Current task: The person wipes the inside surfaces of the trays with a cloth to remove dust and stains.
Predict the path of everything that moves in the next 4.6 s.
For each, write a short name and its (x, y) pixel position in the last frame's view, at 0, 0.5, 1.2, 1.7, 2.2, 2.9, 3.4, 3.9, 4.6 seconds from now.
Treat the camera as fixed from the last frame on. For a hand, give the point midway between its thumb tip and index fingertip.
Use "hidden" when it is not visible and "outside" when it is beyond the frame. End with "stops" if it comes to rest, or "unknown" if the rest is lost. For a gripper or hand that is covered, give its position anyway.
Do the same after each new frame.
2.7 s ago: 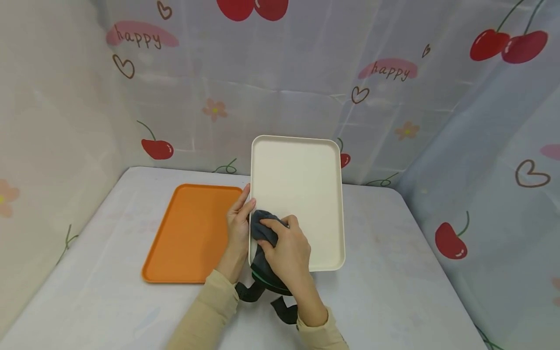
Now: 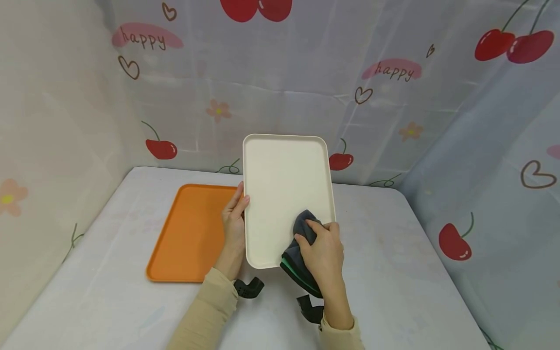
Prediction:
dark gray cloth with green stripe: (303, 251) (282, 256) (266, 261) (270, 260) (301, 257) (329, 255) (323, 257) (310, 260) (277, 266)
right hand: (305, 228) (280, 235) (258, 244) (264, 244) (295, 239) (329, 234) (325, 235) (310, 238) (272, 246)

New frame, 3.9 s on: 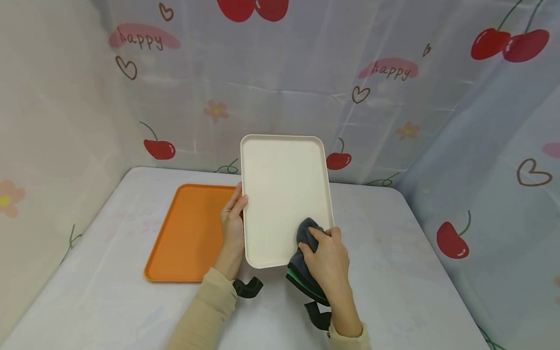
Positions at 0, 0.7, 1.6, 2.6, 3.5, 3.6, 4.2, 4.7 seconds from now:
cream tray: (288, 200) (295, 202) (300, 207) (298, 204) (295, 205) (293, 206) stops
dark gray cloth with green stripe: (307, 259) (275, 265) (266, 275) (291, 290) (336, 285) (336, 284) (336, 284) (341, 281)
left hand: (245, 188) (251, 190) (256, 191) (252, 191) stops
right hand: (308, 237) (269, 245) (257, 259) (282, 273) (333, 263) (332, 262) (332, 261) (335, 255)

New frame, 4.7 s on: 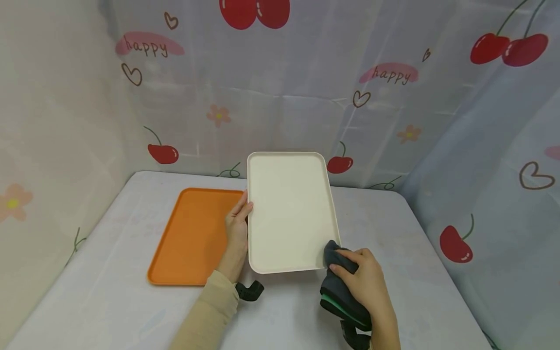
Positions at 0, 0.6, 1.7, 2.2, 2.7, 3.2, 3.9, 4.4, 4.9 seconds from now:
cream tray: (292, 210) (295, 226) (295, 236) stops
dark gray cloth with green stripe: (343, 284) (356, 263) (351, 264) (351, 265) (349, 266) (348, 267) (343, 267) stops
left hand: (252, 195) (262, 207) (270, 221) (261, 209) (175, 186) (161, 204) (176, 215) (176, 212) (178, 208)
right hand: (337, 259) (356, 238) (351, 237) (350, 240) (347, 241) (345, 241) stops

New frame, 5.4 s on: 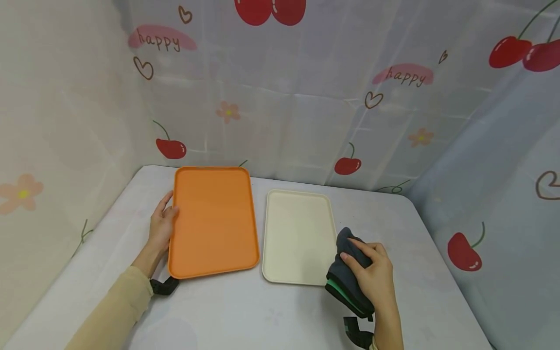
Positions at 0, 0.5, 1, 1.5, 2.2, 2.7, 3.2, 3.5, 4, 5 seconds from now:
orange tray: (213, 221) (225, 215) (246, 215) (262, 219) (275, 226) (280, 227) (285, 233) (284, 232) (283, 228) (269, 219)
dark gray cloth with green stripe: (351, 272) (353, 270) (346, 244) (328, 206) (313, 200) (303, 199) (268, 196) (265, 196) (264, 196) (307, 197)
left hand: (177, 198) (183, 187) (204, 186) (222, 189) (239, 194) (243, 194) (250, 199) (249, 199) (244, 197) (229, 190)
right hand: (349, 247) (352, 245) (347, 220) (327, 183) (316, 175) (306, 172) (266, 173) (259, 174) (261, 173) (309, 174)

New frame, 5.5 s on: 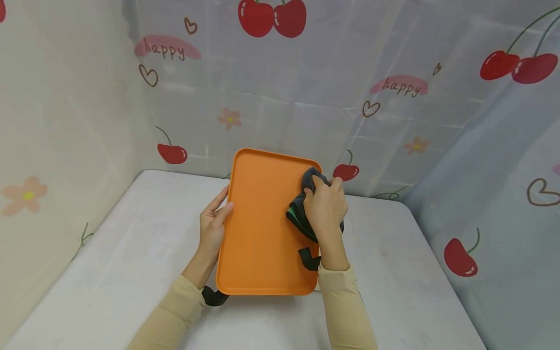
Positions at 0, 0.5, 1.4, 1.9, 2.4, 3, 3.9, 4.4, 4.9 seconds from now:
dark gray cloth with green stripe: (309, 205) (309, 207) (268, 208) (256, 210) (255, 210) (281, 214) (306, 217) (303, 218) (284, 220)
right hand: (312, 182) (312, 183) (266, 186) (250, 189) (252, 189) (280, 191) (308, 193) (305, 194) (285, 195)

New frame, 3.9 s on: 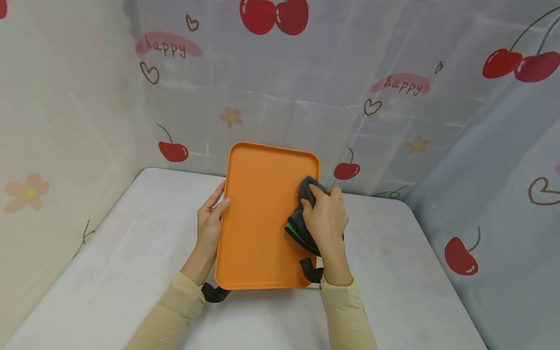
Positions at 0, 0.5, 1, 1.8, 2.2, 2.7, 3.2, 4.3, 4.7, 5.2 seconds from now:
orange tray: (270, 216) (271, 216) (274, 219) (279, 223) (280, 223) (276, 221) (272, 218) (270, 217) (272, 217) (275, 220)
dark gray cloth with green stripe: (307, 216) (304, 217) (285, 218) (253, 226) (253, 226) (266, 225) (293, 226) (303, 230) (282, 231) (259, 232)
left hand: (229, 189) (231, 189) (234, 191) (239, 194) (239, 194) (235, 191) (231, 190) (230, 189) (232, 190) (235, 192)
right hand: (309, 192) (307, 192) (287, 193) (247, 204) (246, 205) (259, 204) (292, 202) (306, 204) (284, 206) (255, 210)

